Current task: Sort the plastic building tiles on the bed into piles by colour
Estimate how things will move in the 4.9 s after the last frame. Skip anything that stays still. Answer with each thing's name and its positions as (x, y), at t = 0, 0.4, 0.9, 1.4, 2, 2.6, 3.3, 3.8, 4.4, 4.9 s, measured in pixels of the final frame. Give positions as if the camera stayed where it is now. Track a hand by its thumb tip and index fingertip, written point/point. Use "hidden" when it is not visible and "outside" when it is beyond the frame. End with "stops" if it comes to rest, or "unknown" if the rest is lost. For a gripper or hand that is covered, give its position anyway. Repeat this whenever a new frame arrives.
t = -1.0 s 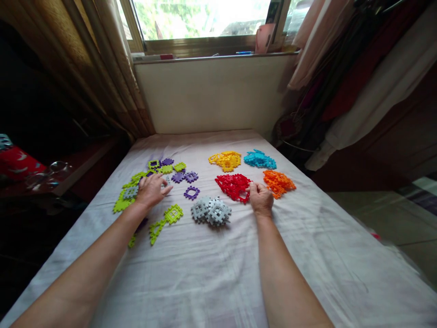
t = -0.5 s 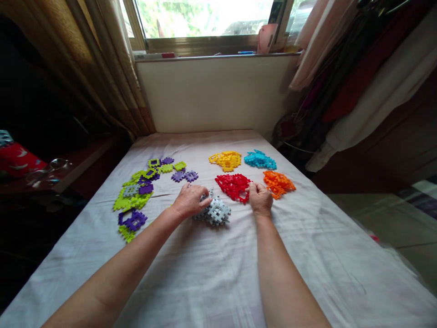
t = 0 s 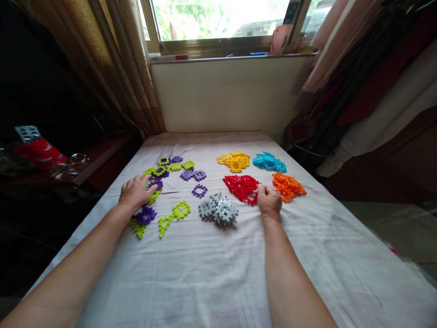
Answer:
grey tile: (142, 186) (142, 186) (152, 180) (205, 203) hidden hidden hidden hidden hidden hidden
small grey tile: hidden hidden hidden hidden (199, 173) (200, 173) (204, 193) hidden hidden hidden
pile of grey tiles: (218, 210) (218, 210) (218, 210) (218, 210) (218, 210) (218, 210) (218, 210) (201, 199) (198, 184) (198, 175)
left hand: (156, 185)/(153, 178) (145, 190)/(141, 184) (154, 185)/(151, 179) (208, 205)/(209, 195) (203, 185)/(202, 177) (194, 175)/(197, 172) (201, 196)/(204, 192) (189, 201)/(196, 192) (186, 176)/(188, 168) (183, 170)/(185, 168)
right hand: (259, 185)/(254, 189) (259, 185)/(254, 190) (259, 185)/(254, 189) (259, 185)/(254, 189) (259, 185)/(254, 189) (258, 184)/(253, 188) (240, 198)/(241, 191) (196, 214)/(201, 193) (190, 195)/(197, 180) (191, 184)/(197, 172)

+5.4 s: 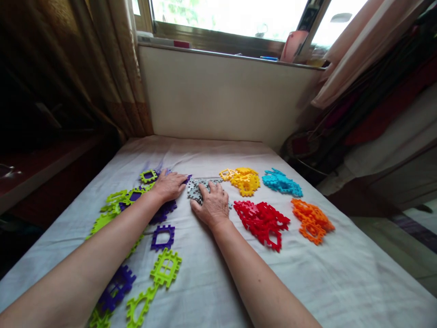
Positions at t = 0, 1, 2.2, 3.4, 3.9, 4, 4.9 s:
pile of grey tiles: (202, 190) (199, 181) (206, 189) stops
heap of green and purple tiles: (135, 199) (148, 229) (159, 268) (158, 257) stops
green square window tile: (166, 268) (166, 268) (166, 268) (231, 279) (239, 268) (240, 271) (245, 285)
green triangle tile: (139, 308) (139, 308) (139, 308) (139, 308) (139, 308) (139, 308) outside
green square tile: hidden hidden (206, 252) (214, 246) stops
left hand: (185, 186)/(189, 181) (168, 197)/(173, 193) (125, 265)/(127, 231) (100, 292)/(111, 262) (92, 301)/(107, 273) (92, 302)/(107, 274) (101, 298)/(111, 273)
right hand: (193, 201)/(199, 185) (190, 190)/(188, 183) (199, 300)/(199, 274) (250, 277)/(244, 293) (253, 275)/(248, 257) (254, 277)/(247, 259) outside

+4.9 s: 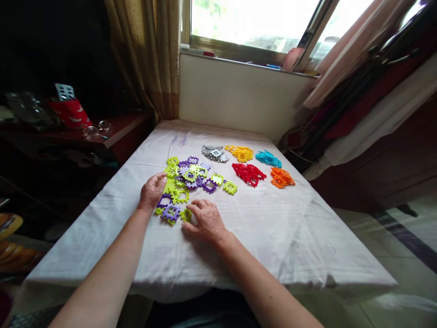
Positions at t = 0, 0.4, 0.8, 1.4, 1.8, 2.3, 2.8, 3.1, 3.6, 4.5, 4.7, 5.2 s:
green triangle tile: (186, 215) (221, 196) (229, 188) hidden hidden hidden hidden hidden hidden hidden hidden hidden
green square tile: (217, 179) (217, 179) (217, 179) (217, 178) (235, 182) (236, 192) (236, 192) (236, 192) (236, 192) hidden hidden hidden
purple square window tile: (171, 213) (171, 213) (171, 213) (171, 213) (171, 213) (171, 213) (173, 212) (176, 212) (204, 180) (216, 175) stops
green triangle tile: hidden hidden hidden hidden hidden hidden (160, 215) (160, 215) (160, 215) (228, 187) (251, 190) (249, 196)
left hand: (165, 179)/(166, 176) (168, 187)/(170, 183) (171, 187)/(172, 183) (167, 184)/(169, 182) (167, 184)/(169, 181) (162, 182)/(164, 179) unknown
right hand: (183, 225)/(185, 208) (220, 202)/(217, 189) (226, 192)/(231, 181) (219, 185)/(218, 183) (239, 186)/(237, 185) (202, 203)/(202, 198) (171, 220)/(172, 209) (173, 220)/(176, 205) (191, 192)/(195, 183) (229, 191)/(231, 189) (250, 192)/(252, 193) (249, 194)/(247, 192)

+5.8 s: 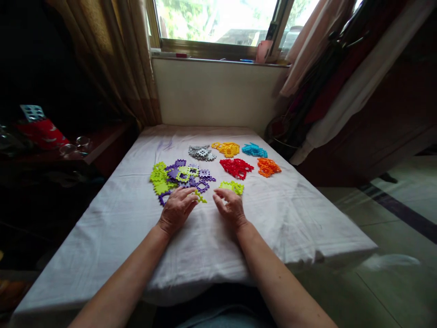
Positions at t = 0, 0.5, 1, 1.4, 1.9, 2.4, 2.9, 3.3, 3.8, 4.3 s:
green open-frame tile: (200, 196) (217, 185) (229, 186) hidden hidden hidden hidden hidden hidden hidden
green square frame tile: hidden hidden (184, 185) (217, 183) (227, 187) hidden hidden hidden hidden hidden
green open-frame tile: hidden hidden hidden (180, 193) (180, 193) (186, 193) (220, 196) (217, 190) hidden hidden
green tile: hidden hidden hidden hidden hidden hidden hidden hidden (197, 179) (230, 186)
left hand: (194, 200)/(195, 198) (192, 194)/(193, 185) (186, 185)/(186, 181) (216, 190)/(214, 180) (220, 194)/(218, 183) (184, 199)/(182, 200) (221, 202)/(219, 202) (214, 197)/(214, 196) (199, 185)/(198, 185) (230, 190)/(228, 182)
right hand: (217, 193)/(215, 190) (224, 189)/(221, 186) (241, 185)/(239, 186) (247, 183)/(243, 185) stops

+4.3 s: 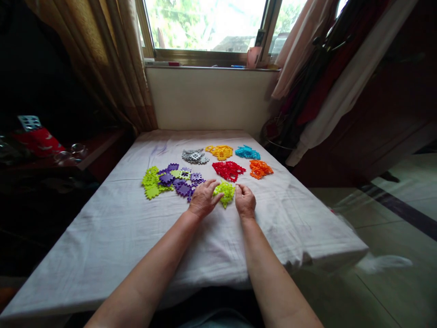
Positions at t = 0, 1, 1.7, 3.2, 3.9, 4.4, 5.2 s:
solid green square tile: hidden (148, 182) (150, 184) (192, 186) (223, 189) stops
left hand: (220, 193)/(219, 185) (159, 198)/(161, 195) (152, 195)/(146, 182) (197, 190)/(196, 184) (204, 189)/(206, 185) (166, 198)/(169, 195) (159, 193)/(153, 189)
right hand: (237, 186)/(234, 186) (226, 191)/(226, 186) (230, 191)/(229, 187) (234, 189)/(231, 190) stops

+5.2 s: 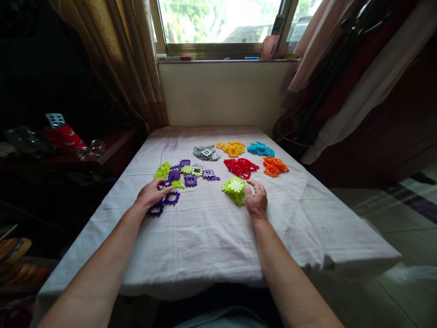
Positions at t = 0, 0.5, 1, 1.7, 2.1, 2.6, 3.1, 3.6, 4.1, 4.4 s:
green square window tile: hidden (172, 191) (173, 189) (179, 187) (218, 194) (222, 196) stops
small green triangle tile: (178, 184) (178, 184) (178, 184) (178, 184) (178, 184) (178, 184) (181, 188) (208, 192) (222, 192) hidden
purple triangle tile: hidden (168, 186) (158, 183) (152, 187) stops
left hand: (173, 188)/(166, 184) (175, 189)/(169, 185) (163, 188)/(157, 183) (177, 186)/(176, 182) (212, 189)/(211, 189) (210, 189)/(208, 191) (183, 190)/(179, 190) (214, 194)/(212, 195) (203, 185)/(200, 179) (180, 187)/(174, 182)

